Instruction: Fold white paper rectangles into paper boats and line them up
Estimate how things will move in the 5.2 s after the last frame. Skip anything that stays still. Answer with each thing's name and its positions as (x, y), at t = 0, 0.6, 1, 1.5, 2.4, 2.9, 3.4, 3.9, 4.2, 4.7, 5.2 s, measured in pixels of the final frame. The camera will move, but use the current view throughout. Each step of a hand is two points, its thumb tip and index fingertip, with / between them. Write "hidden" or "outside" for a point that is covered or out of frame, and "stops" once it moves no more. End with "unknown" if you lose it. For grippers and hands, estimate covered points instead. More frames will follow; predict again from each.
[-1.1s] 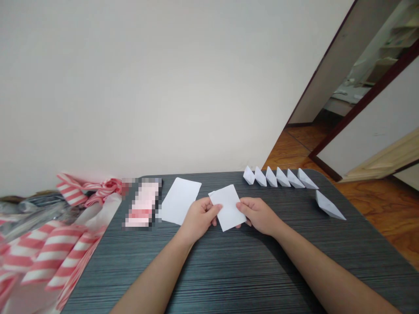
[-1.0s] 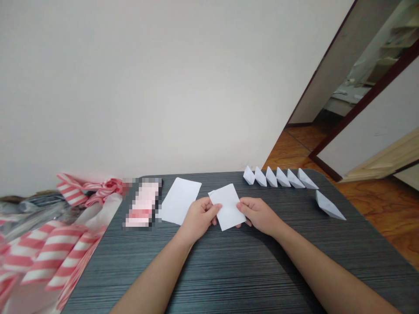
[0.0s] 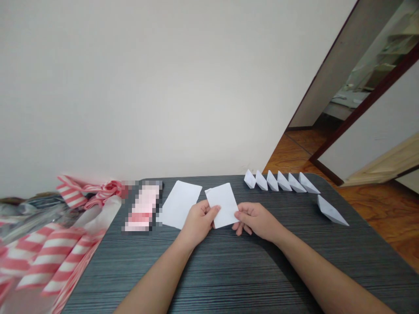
white paper being folded: (223, 205) (228, 211) (229, 213) (229, 218) (228, 216) (228, 216) (228, 219) (226, 218) (227, 221) (228, 225) (227, 229)
left hand: (222, 206)/(219, 214) (224, 211)/(224, 218) (223, 209)/(225, 215) (217, 206)/(223, 209) (221, 208)/(220, 205) (221, 207)/(221, 205) (225, 211)/(226, 214) (223, 210)/(224, 213) (225, 213)/(225, 217) (225, 215)/(225, 221) (227, 215)/(229, 224)

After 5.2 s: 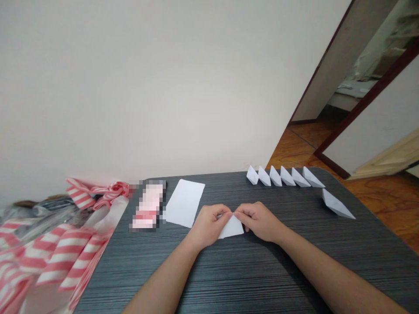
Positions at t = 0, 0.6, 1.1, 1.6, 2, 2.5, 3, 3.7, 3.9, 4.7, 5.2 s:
white paper being folded: (232, 226) (234, 219) (235, 217) (234, 214) (236, 220) (234, 213) (230, 214) (229, 215) (232, 217) stops
left hand: (231, 212)/(233, 221) (228, 208)/(228, 217) (225, 205)/(225, 215) (225, 206)/(226, 214) (231, 213)/(232, 223) (229, 208)/(231, 214) (225, 203)/(225, 207) (227, 206)/(227, 208) (230, 209)/(230, 212) (234, 215)/(233, 215) (232, 212)/(230, 216)
right hand: (237, 213)/(236, 223) (243, 209)/(242, 218) (245, 206)/(246, 216) (244, 207)/(246, 216) (242, 209)/(239, 214) (243, 206)/(241, 211) (241, 220)/(245, 226) (241, 218)/(238, 208) (241, 217)/(240, 211) (242, 209)/(240, 215) (242, 210)/(241, 216)

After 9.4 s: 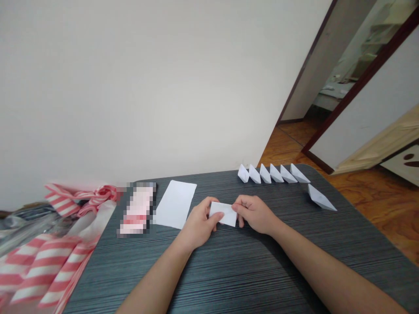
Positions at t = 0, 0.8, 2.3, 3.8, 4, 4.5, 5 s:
right hand: (233, 207)/(235, 214) (233, 206)/(232, 215) (235, 212)/(222, 211) (232, 209)/(233, 220) stops

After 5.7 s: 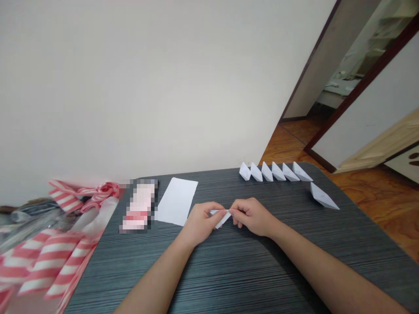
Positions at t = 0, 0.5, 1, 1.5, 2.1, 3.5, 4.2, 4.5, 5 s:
left hand: (226, 211)/(226, 216) (221, 207)/(222, 215) (219, 206)/(220, 216) (218, 204)/(220, 215) (219, 206)/(220, 215) (221, 206)/(224, 208) (225, 211)/(229, 208) (225, 212)/(231, 206) (226, 213)/(228, 211)
right hand: (231, 211)/(234, 221) (232, 209)/(235, 218) (233, 207)/(235, 217) (234, 205)/(236, 214) (235, 206)/(238, 215) (236, 205)/(234, 210) (235, 207)/(229, 207) (235, 207)/(228, 206) (234, 208)/(236, 214)

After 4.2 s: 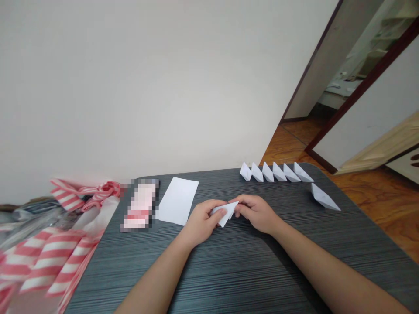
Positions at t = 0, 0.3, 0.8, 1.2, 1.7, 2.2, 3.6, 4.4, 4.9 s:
left hand: (226, 210)/(231, 207) (227, 211)/(233, 205) (227, 212)/(229, 210) (225, 210)/(223, 211) (229, 215)/(225, 221) (225, 210)/(225, 214) (223, 210)/(225, 214) (230, 220)/(228, 199) (225, 209)/(228, 207)
right hand: (236, 206)/(230, 206) (236, 206)/(230, 206) (235, 208)/(238, 214) (233, 207)/(233, 208) (231, 212)/(233, 215) (233, 209)/(233, 217) (234, 216)/(232, 217) (236, 204)/(237, 209) (236, 205)/(235, 209)

